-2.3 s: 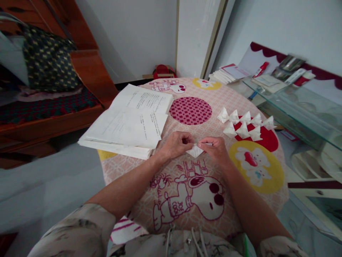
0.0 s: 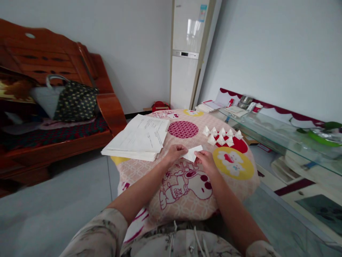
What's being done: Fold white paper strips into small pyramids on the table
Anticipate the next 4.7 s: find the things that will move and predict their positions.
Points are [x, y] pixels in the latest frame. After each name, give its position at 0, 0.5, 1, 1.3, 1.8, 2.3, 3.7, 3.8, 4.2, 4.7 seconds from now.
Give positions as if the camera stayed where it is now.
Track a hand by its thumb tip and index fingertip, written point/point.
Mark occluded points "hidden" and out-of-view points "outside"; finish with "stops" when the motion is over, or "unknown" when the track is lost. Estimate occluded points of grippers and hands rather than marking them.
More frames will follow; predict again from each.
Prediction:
folded white paper: [192, 153] [193, 156] [194, 155] [192, 156] [192, 159] [193, 159] [192, 162] [192, 162] [194, 161] [193, 165]
left hand: [188, 151]/[185, 154] [185, 154]/[190, 152] [187, 155]/[192, 154] [189, 155]/[190, 155] [192, 155]/[189, 159] [194, 156]/[190, 159] [196, 162]/[193, 154] [196, 160]/[193, 154] [192, 157]/[192, 158] [193, 158]/[192, 159]
right hand: [194, 151]/[195, 156] [193, 154]/[194, 159] [195, 153]/[195, 156] [194, 152]/[194, 156] [199, 151]/[196, 156] [199, 154]/[197, 156] [196, 156]/[196, 161] [196, 156]/[197, 160] [197, 155]/[197, 159] [194, 158]/[198, 162]

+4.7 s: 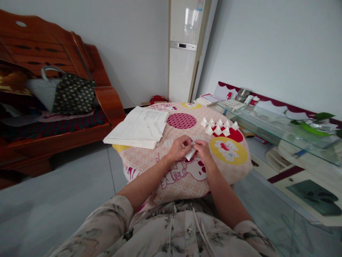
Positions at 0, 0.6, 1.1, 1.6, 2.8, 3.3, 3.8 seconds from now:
folded white paper: [190, 152] [189, 152] [188, 150] [188, 151] [189, 143] [187, 145] [191, 150]
left hand: [191, 145]/[190, 146] [191, 141]/[191, 143] [193, 143]/[191, 141] [193, 144]/[188, 147] [182, 133]/[187, 134] [186, 139]/[187, 130] [192, 144]/[190, 142]
right hand: [192, 146]/[195, 149] [193, 144]/[196, 148] [192, 143]/[194, 148] [192, 143]/[193, 147] [197, 143]/[197, 139] [191, 145]/[190, 146] [194, 144]/[195, 146]

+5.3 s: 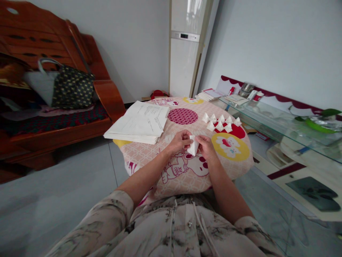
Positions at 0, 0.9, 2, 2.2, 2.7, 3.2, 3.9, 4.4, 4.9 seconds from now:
folded white paper: [193, 146] [194, 149] [193, 147] [191, 145] [191, 139] [192, 135] [191, 138] stops
left hand: [194, 142]/[191, 139] [194, 140]/[190, 143] [195, 140]/[195, 133] [193, 138]/[192, 129] [190, 135]/[190, 127] [191, 136]/[189, 136] [192, 137]/[188, 139] [191, 138]/[186, 139] [190, 136]/[186, 137]
right hand: [195, 138]/[197, 142] [193, 142]/[195, 144] [192, 139]/[195, 143] [196, 136]/[196, 139] [193, 138]/[191, 139] [193, 141]/[192, 135] [195, 137]/[194, 139] stops

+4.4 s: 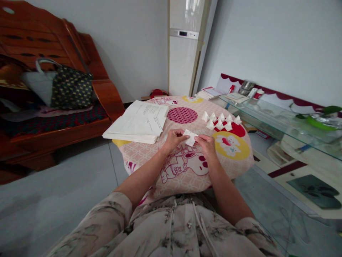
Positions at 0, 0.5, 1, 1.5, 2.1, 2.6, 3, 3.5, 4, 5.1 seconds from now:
left hand: [191, 137]/[186, 138] [190, 136]/[185, 136] [192, 142]/[189, 140] [192, 145]/[189, 145] [192, 141]/[188, 142] [195, 139]/[190, 142] [195, 137]/[189, 142] [192, 135]/[189, 142] [193, 136]/[188, 141] [182, 130]/[180, 135]
right hand: [194, 136]/[193, 139] [194, 136]/[193, 138] [194, 138]/[194, 138] [197, 137]/[197, 138] [198, 136]/[198, 137] [199, 135]/[198, 134] [198, 135]/[198, 135] [199, 136]/[199, 135] [193, 139]/[192, 139] [187, 144]/[188, 149]

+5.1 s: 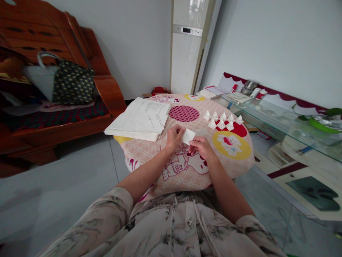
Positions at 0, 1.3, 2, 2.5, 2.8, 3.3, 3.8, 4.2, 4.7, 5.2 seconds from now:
folded white paper: [188, 136] [191, 144] [190, 140] [188, 142] [186, 144] [189, 142] [191, 144] [193, 145] [193, 147] [193, 148]
left hand: [184, 128]/[182, 134] [192, 134]/[187, 137] [189, 132]/[186, 137] [188, 133]/[186, 135] [187, 135]/[186, 136] [188, 137]/[187, 138] [188, 143]/[191, 142] [189, 149]/[192, 147] stops
right hand: [189, 142]/[189, 147] [191, 138]/[191, 141] [193, 140]/[193, 142] [190, 140]/[192, 145] [189, 142]/[191, 146] [192, 140]/[193, 143] [192, 144]/[195, 146] [193, 145]/[196, 148] [199, 147]/[191, 146] [198, 148]/[192, 146]

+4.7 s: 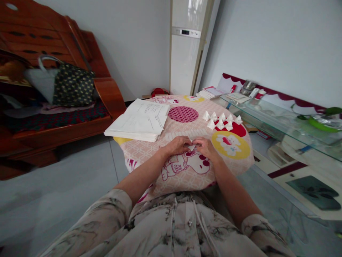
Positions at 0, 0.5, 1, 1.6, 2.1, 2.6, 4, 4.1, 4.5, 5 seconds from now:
left hand: [188, 150]/[192, 148] [190, 149]/[192, 150] [187, 143]/[186, 147] [188, 141]/[185, 144] [187, 140]/[185, 142] stops
right hand: [198, 148]/[191, 146] [197, 148]/[191, 147] [194, 144]/[193, 147] [195, 144]/[196, 145] [195, 143]/[197, 145] [191, 141]/[195, 144] [195, 143]/[196, 145] stops

